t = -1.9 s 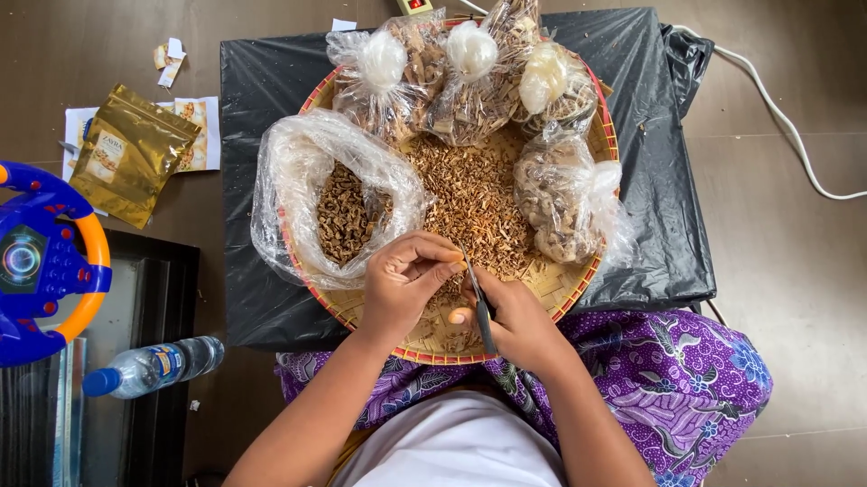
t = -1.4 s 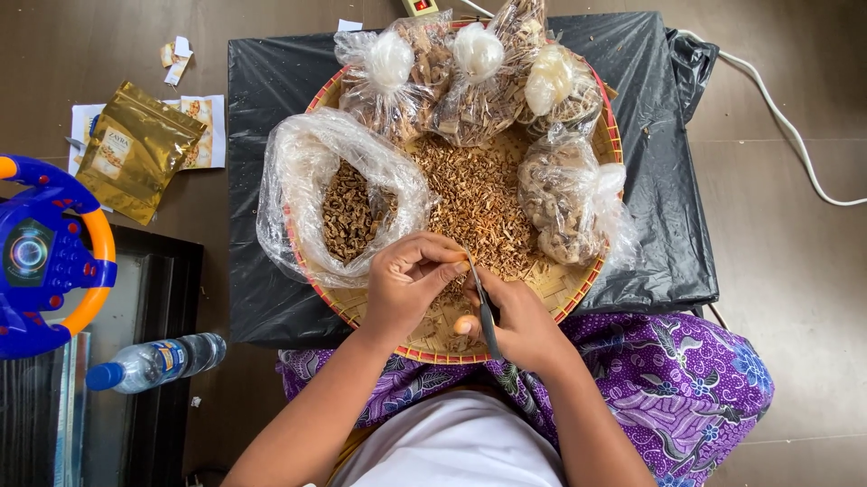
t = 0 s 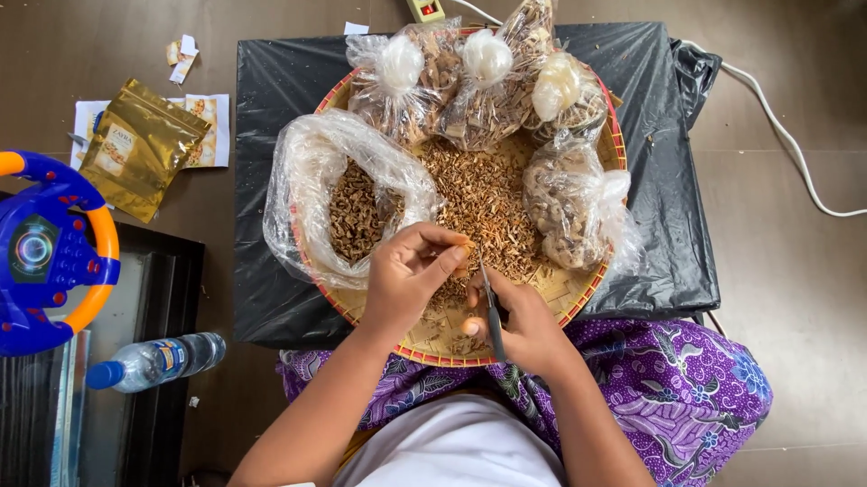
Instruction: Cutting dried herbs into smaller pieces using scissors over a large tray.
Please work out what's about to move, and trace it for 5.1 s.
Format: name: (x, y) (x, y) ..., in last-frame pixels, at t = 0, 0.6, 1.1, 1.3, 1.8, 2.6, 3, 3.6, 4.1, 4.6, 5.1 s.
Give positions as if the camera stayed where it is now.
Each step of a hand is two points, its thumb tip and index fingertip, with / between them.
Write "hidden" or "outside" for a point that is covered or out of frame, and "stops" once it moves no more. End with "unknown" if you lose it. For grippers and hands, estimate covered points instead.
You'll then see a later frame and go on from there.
small dried herb piece: (470, 246) (478, 265) (478, 261) (478, 262) (478, 265) (474, 261) stops
left hand: (458, 255)/(462, 248) (473, 267)/(473, 260) (468, 266)/(469, 259) (469, 266)/(468, 258) (472, 270)/(469, 262) (473, 264)/(471, 263) (466, 261)/(468, 260) (466, 260)/(462, 260) stops
right hand: (458, 326)/(471, 304) (460, 330)/(470, 301) (460, 322)/(479, 306) (458, 327)/(478, 305) (456, 319)/(479, 309) (456, 327)/(478, 308) (458, 316)/(481, 310) (456, 315)/(478, 312) (459, 310)/(478, 314) stops

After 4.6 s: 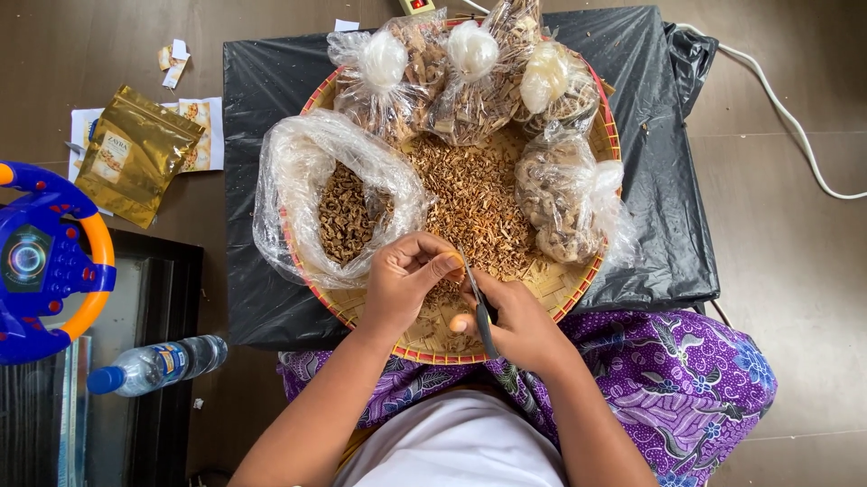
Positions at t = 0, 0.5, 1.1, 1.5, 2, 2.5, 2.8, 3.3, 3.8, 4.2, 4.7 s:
small dried herb piece: hidden hidden hidden hidden hidden hidden hidden (361, 201) (455, 250) (470, 260) (465, 260)
left hand: (457, 257)/(453, 261) (458, 260)/(452, 263) (454, 259)/(447, 261) (415, 235)/(421, 230) (341, 211)/(342, 201) (347, 206)/(351, 198) (348, 206)/(347, 203) (349, 207)/(359, 184) (450, 250)/(450, 246) (461, 263)/(463, 254) (456, 263)/(455, 254)

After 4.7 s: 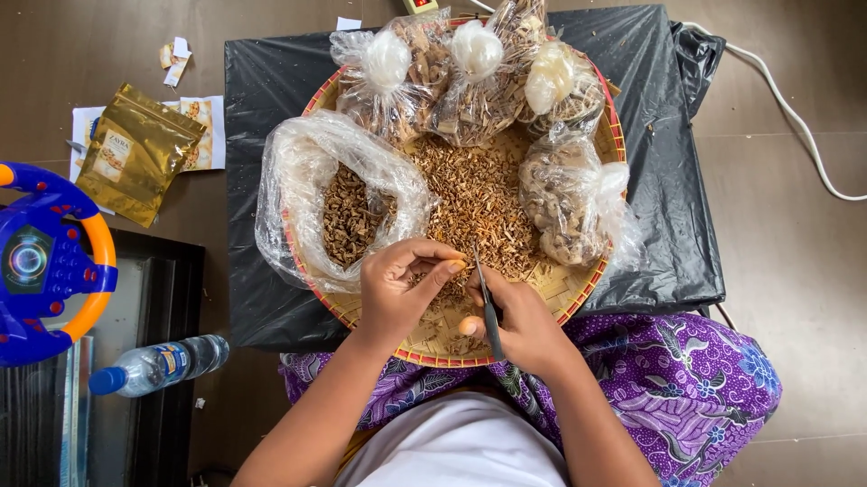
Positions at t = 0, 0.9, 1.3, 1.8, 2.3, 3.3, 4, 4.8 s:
right hand: (453, 326)/(478, 306) (451, 334)/(475, 310) (454, 337)/(474, 307) (452, 329)/(476, 309) (452, 319)/(476, 309) (450, 328)/(474, 308) (459, 306)/(479, 313) (455, 313)/(478, 315)

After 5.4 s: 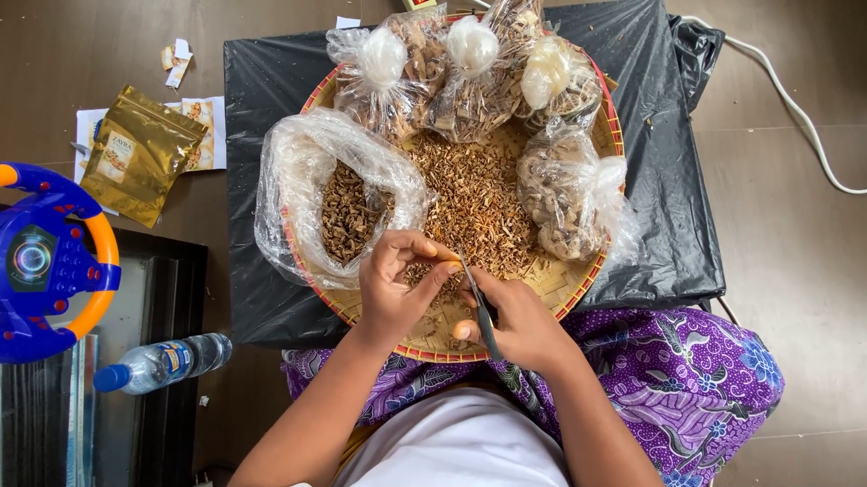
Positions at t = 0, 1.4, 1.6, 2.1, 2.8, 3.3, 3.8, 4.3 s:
black-handled scissors: (481, 306) (461, 302) (462, 301) (462, 301) (462, 301) (462, 302) (471, 300) (481, 303)
small dried herb piece: hidden hidden hidden hidden hidden (361, 238) (401, 228) (466, 262)
left hand: (453, 262)/(432, 251) (360, 253)/(359, 236) (356, 248)/(357, 239) (356, 250)/(356, 238) (358, 244)/(361, 241) (355, 247)/(359, 239) (394, 231)/(408, 221) (459, 263)/(460, 256)

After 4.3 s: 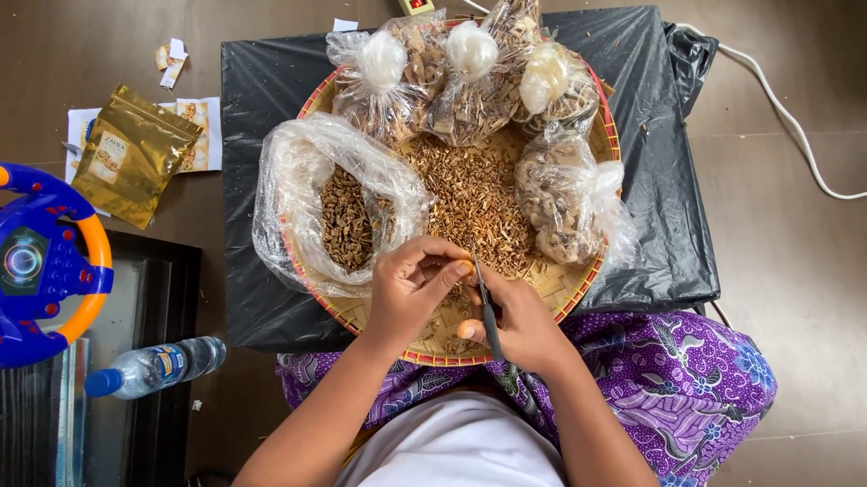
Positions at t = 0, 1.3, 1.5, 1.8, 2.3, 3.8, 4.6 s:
right hand: (449, 332)/(475, 306) (453, 314)/(472, 308) (452, 330)/(472, 307) (453, 321)/(474, 312) (451, 331)/(470, 309) (449, 327)/(472, 307) (449, 314)/(469, 308)

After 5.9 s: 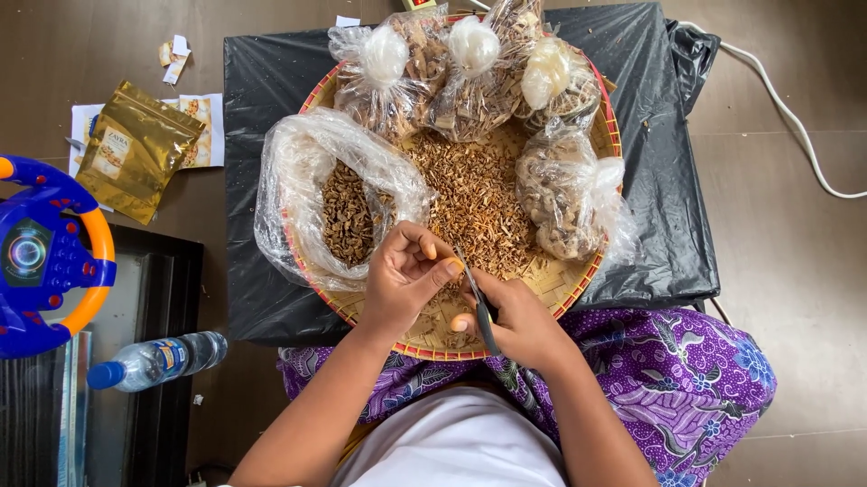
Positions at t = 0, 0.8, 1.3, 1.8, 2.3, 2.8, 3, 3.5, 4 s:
left hand: (456, 265)/(430, 258) (459, 271)/(444, 248) (466, 280)/(463, 235) (424, 238)/(424, 220) (337, 214)/(345, 209) (333, 222)/(356, 211) (332, 225)/(359, 224) (332, 230)/(350, 226) (341, 240)/(355, 227)
right hand: (451, 322)/(472, 313) (449, 331)/(478, 320) (455, 340)/(485, 331) (455, 327)/(472, 311) (450, 320)/(468, 309) stops

